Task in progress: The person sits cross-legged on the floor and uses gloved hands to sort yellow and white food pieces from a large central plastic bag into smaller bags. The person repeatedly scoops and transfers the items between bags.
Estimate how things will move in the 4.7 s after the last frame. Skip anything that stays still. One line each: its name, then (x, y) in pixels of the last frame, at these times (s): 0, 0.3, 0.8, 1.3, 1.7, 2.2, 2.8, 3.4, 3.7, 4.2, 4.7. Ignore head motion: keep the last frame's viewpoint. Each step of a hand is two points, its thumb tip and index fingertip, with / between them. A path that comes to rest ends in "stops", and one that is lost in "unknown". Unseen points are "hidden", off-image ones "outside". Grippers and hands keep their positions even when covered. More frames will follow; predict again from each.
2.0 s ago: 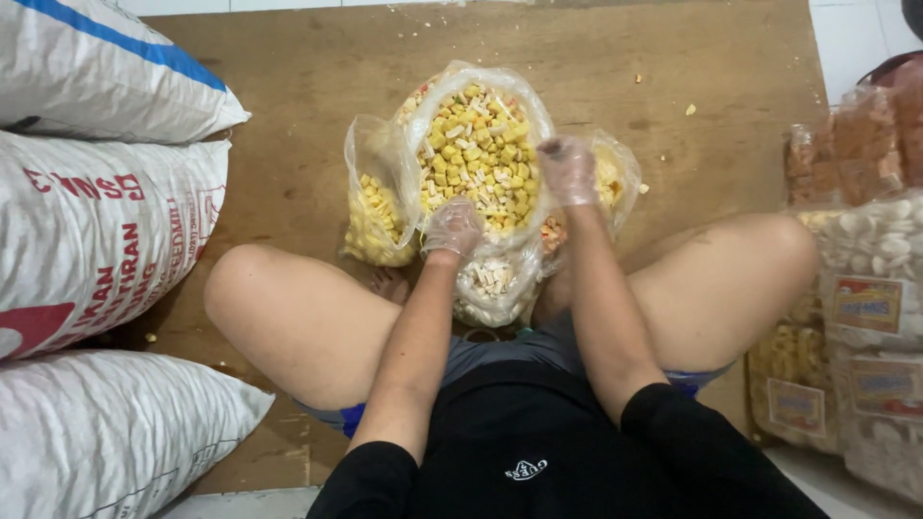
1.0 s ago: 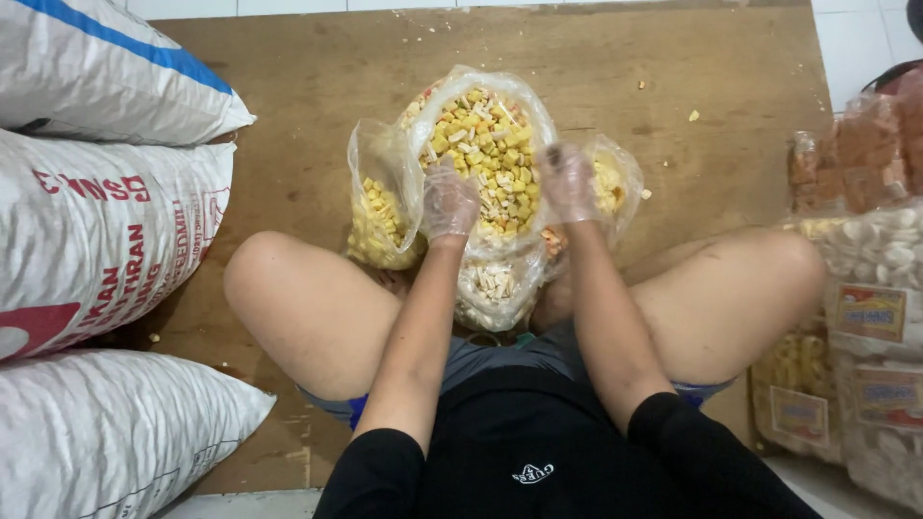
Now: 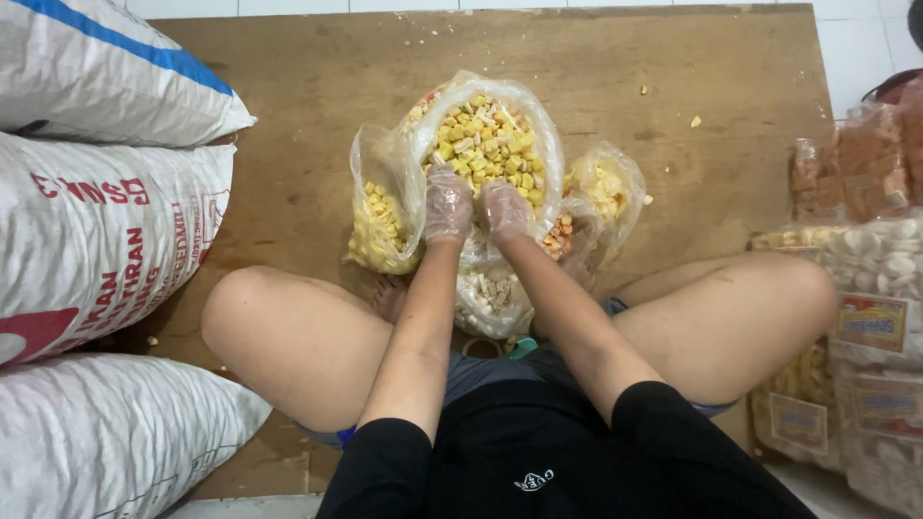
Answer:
left hand: (456, 184)/(445, 177) (469, 181)/(449, 173) (464, 182)/(446, 162) (462, 175)/(445, 164) (450, 169)/(445, 156) (475, 171)/(477, 166) (500, 277)/(493, 276) (459, 195)/(445, 170) (449, 198)/(437, 190) (465, 185)/(462, 172) (478, 161)/(474, 145)
right hand: (483, 203)/(483, 208) (500, 217)/(502, 219) (504, 216)/(504, 216) (485, 202)/(490, 196) (499, 176)/(504, 170) (496, 216)/(495, 207) (526, 207)/(530, 224) (497, 204)/(482, 179) (492, 213)/(494, 193) (490, 192)/(493, 179) (498, 196)/(499, 195)

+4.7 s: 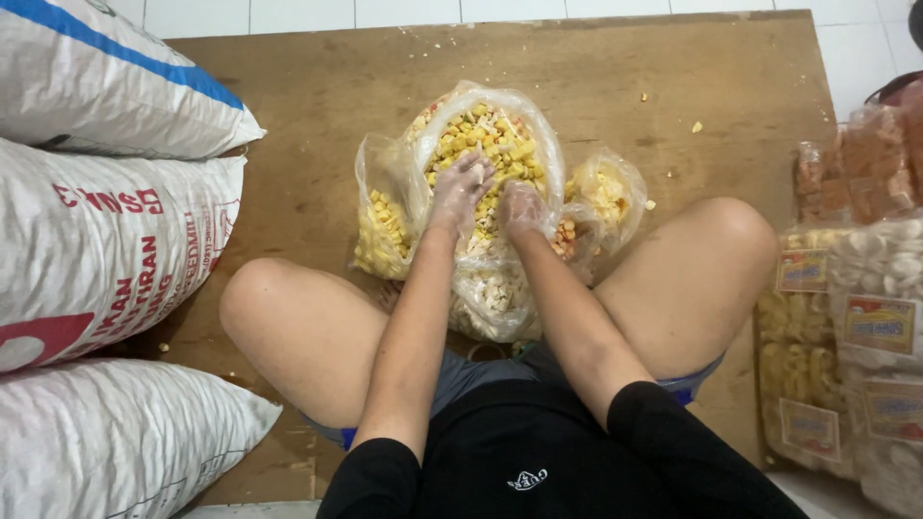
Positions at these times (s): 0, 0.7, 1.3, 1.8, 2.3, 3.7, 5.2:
white snack piece: hidden (515, 154) (540, 144) (432, 157) (476, 131) hidden hidden
left hand: (480, 170)/(476, 154) (485, 164)/(481, 161) (506, 217)/(506, 213) (527, 274)/(525, 261) (513, 203)/(510, 194) (467, 220)/(465, 216) (485, 206)/(459, 198)
right hand: (501, 204)/(502, 203) (521, 155)/(515, 155) (542, 148)/(537, 140) (439, 157)/(435, 145) (480, 130)/(480, 121) (506, 215)/(508, 203) (477, 220)/(481, 217)

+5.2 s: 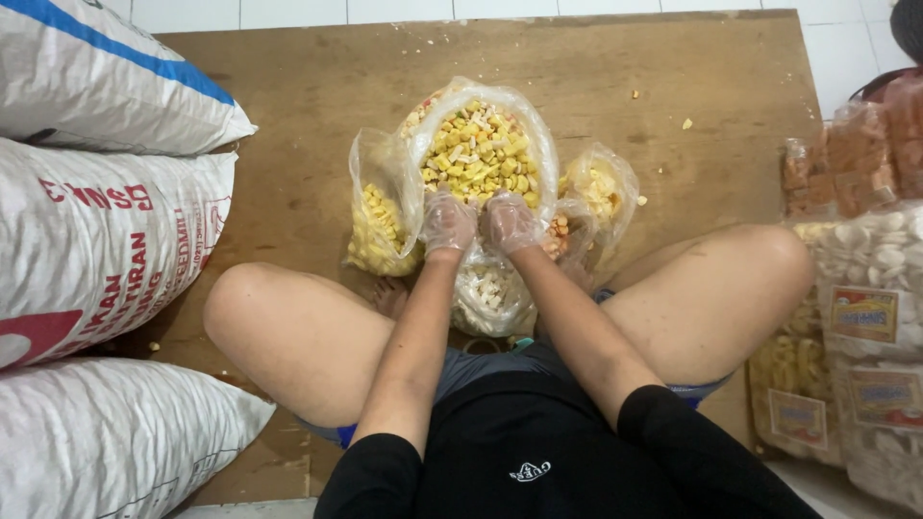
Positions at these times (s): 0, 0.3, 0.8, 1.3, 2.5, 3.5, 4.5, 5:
left hand: (482, 207)/(456, 199) (476, 203)/(452, 200) (473, 195)/(466, 191) (497, 250)/(498, 249) (454, 206)/(455, 194) (456, 209)/(461, 210) (495, 175)/(488, 169) (488, 267)/(489, 271)
right hand: (473, 221)/(477, 218) (477, 220)/(481, 219) (495, 179)/(493, 178) (525, 158)/(526, 159) (486, 222)/(478, 209) (479, 198)/(481, 195) (510, 156)/(510, 152) (508, 184)/(513, 175)

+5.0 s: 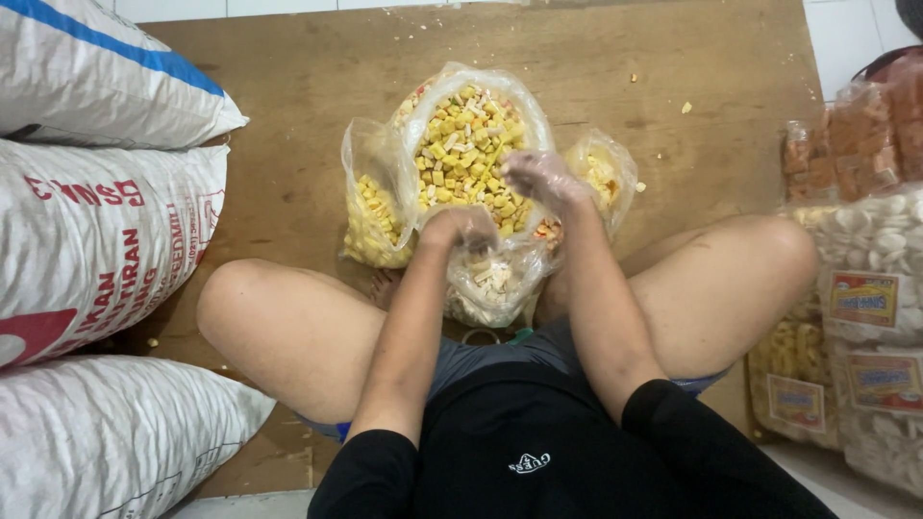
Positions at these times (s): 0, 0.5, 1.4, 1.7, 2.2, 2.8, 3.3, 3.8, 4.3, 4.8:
handful of yellow snack pieces: hidden hidden hidden hidden hidden hidden hidden (511, 157) (493, 196) hidden
left hand: (486, 252)/(487, 256) (477, 256)/(465, 247) (492, 247)/(464, 231) (497, 235)/(466, 228) (495, 217)/(482, 217) (471, 209)/(457, 205) (464, 200)/(466, 192) (472, 143)/(468, 141) (497, 166)/(493, 141) (455, 124)/(452, 107)
right hand: (505, 167)/(509, 158) (509, 254)/(515, 239) (495, 213)/(504, 214) (494, 210)/(505, 201) (490, 202)/(491, 189) (500, 212)/(503, 209) (490, 205)/(492, 197) (520, 144)/(508, 137) (482, 184)/(481, 187) (441, 268)/(444, 281)

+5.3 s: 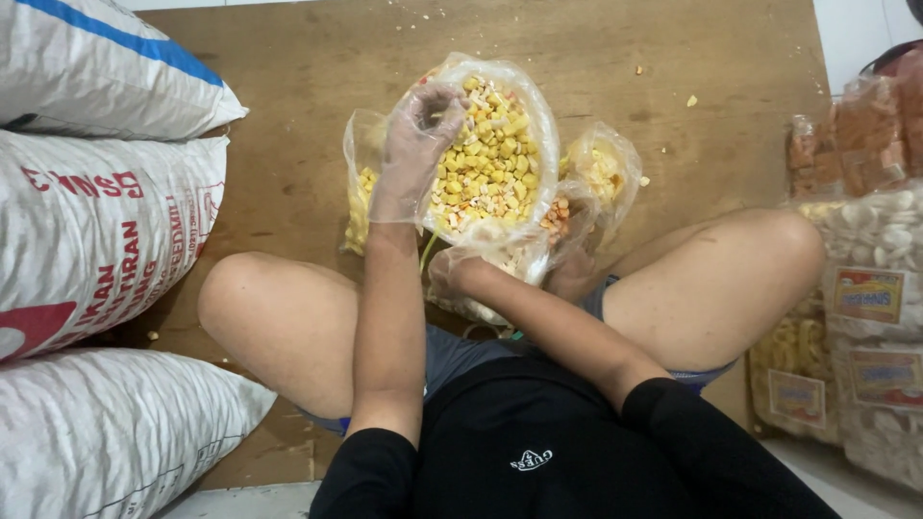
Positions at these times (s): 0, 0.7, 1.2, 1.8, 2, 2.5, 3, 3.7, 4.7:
handful of yellow snack pieces: hidden (448, 230) (475, 169) hidden hidden hidden hidden hidden hidden
left hand: (467, 116)/(460, 100) (440, 140)/(429, 137) (400, 118)/(393, 123) (384, 94)/(389, 105) (449, 125)/(445, 132) (463, 199)/(461, 199) (460, 193)/(465, 199) (436, 116)/(465, 121) (444, 128)/(464, 140)
right hand: (436, 286)/(449, 293) (427, 227)/(422, 235) (482, 161)/(474, 143) (437, 171)/(434, 134) (465, 172)/(468, 132) (499, 196)/(506, 193) (495, 216)/(505, 207) (496, 211)/(501, 205) (506, 187)/(505, 182)

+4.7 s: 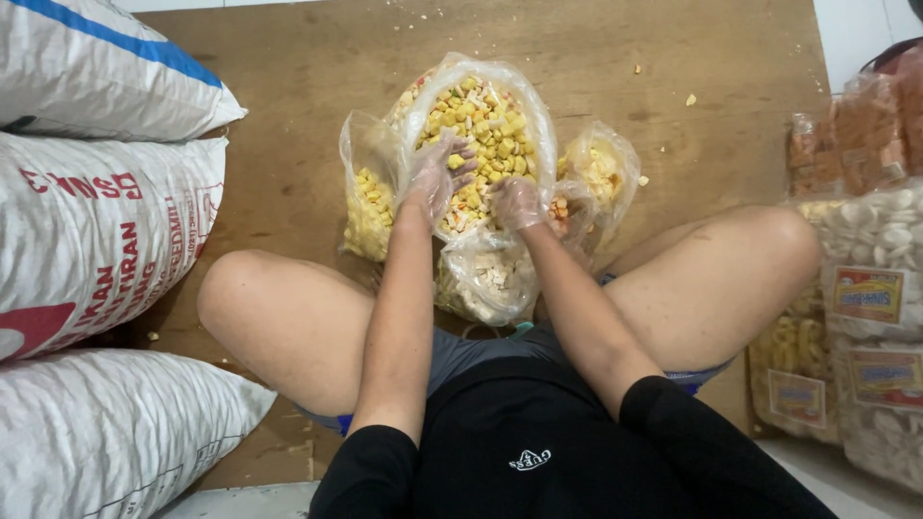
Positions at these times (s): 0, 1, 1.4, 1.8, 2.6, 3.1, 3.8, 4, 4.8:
left hand: (444, 130)/(463, 141) (439, 123)/(462, 134) (445, 125)/(468, 138) (447, 123)/(470, 139) (474, 149)/(475, 133) (495, 186)/(495, 180) (399, 168)/(389, 177) (412, 155)/(396, 170) (469, 206)/(463, 211)
right hand: (506, 188)/(505, 183) (507, 145)/(506, 141) (501, 150)/(510, 140) (496, 255)/(491, 251) (512, 161)/(501, 141) (512, 155)/(514, 155) (475, 231)/(473, 235) (477, 190)/(476, 196) (496, 201)/(498, 195)

